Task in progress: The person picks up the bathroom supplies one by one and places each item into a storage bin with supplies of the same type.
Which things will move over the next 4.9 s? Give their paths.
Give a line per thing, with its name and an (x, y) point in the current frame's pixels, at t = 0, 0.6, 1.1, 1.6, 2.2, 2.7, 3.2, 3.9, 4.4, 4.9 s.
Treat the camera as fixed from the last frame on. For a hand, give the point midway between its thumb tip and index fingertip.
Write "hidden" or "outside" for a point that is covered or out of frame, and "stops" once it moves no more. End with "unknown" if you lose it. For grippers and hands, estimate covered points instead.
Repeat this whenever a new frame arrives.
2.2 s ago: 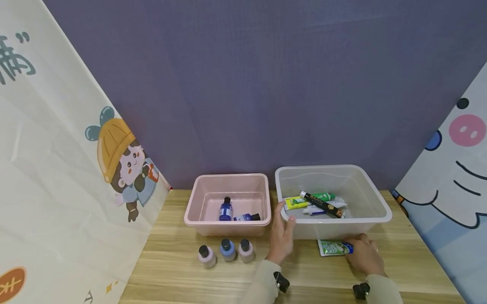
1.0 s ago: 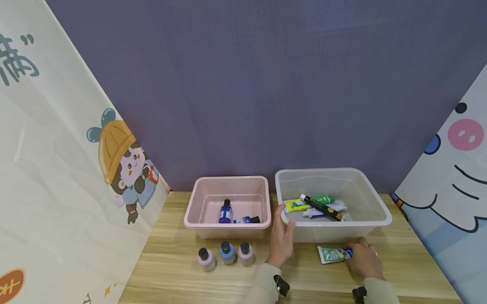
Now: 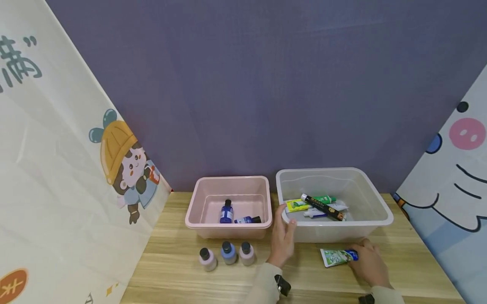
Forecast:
green and blue toothpaste tube: (345, 257) (346, 254) (350, 251) (352, 246) (354, 242) (355, 236) (355, 228) (350, 216) (349, 207) (347, 199)
right hand: (352, 258) (352, 258) (358, 254) (359, 249) (362, 245) (366, 240) (362, 231) (356, 219) (357, 209) (354, 202)

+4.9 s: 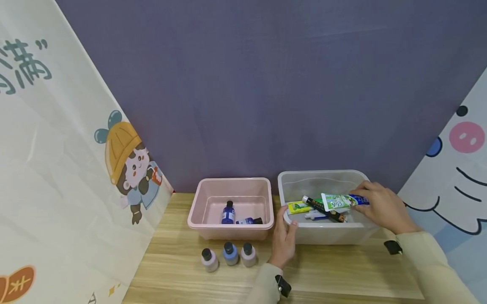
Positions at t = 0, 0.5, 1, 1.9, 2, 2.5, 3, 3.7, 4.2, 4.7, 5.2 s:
green and blue toothpaste tube: (348, 201) (344, 196) (340, 193) (334, 189) (333, 189) (329, 190) (326, 191) (325, 193) (321, 196) (331, 218) (331, 218)
right hand: (356, 203) (351, 198) (348, 196) (341, 192) (341, 192) (336, 194) (334, 194) (334, 195) (332, 199) (334, 192) (337, 191)

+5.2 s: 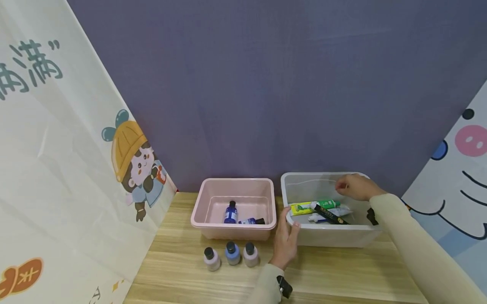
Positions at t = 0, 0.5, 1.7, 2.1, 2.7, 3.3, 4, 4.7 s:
left hand: (297, 215) (295, 215) (284, 270) (245, 260) (206, 254) (209, 259) (212, 261) (212, 263)
right hand: (341, 192) (336, 198) (288, 242) (273, 242) (273, 222) stops

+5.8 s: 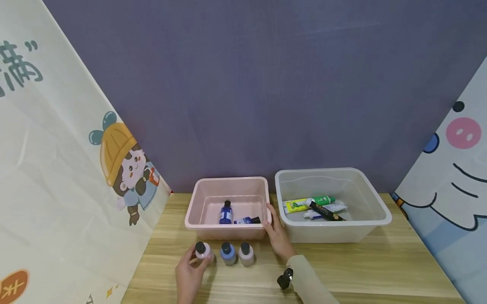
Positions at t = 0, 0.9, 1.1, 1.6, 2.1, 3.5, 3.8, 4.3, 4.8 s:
pale pink bottle with black cap: (204, 252) (199, 240) (199, 238) (198, 231) (197, 224) (190, 200) (194, 194) (199, 190) (203, 191)
left hand: (205, 253) (200, 241) (200, 239) (199, 234) (199, 226) (193, 203) (196, 196) (200, 191) (204, 191)

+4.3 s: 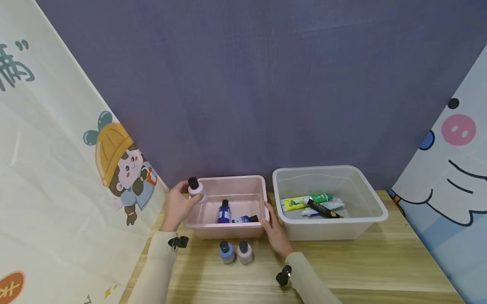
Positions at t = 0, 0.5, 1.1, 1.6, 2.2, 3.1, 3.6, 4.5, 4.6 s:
pale pink bottle with black cap: (196, 189) (200, 190) (201, 190) (204, 191) (217, 204) stops
left hand: (198, 191) (201, 190) (202, 190) (205, 190) (205, 190) (203, 194) (199, 208) (213, 247) (216, 249)

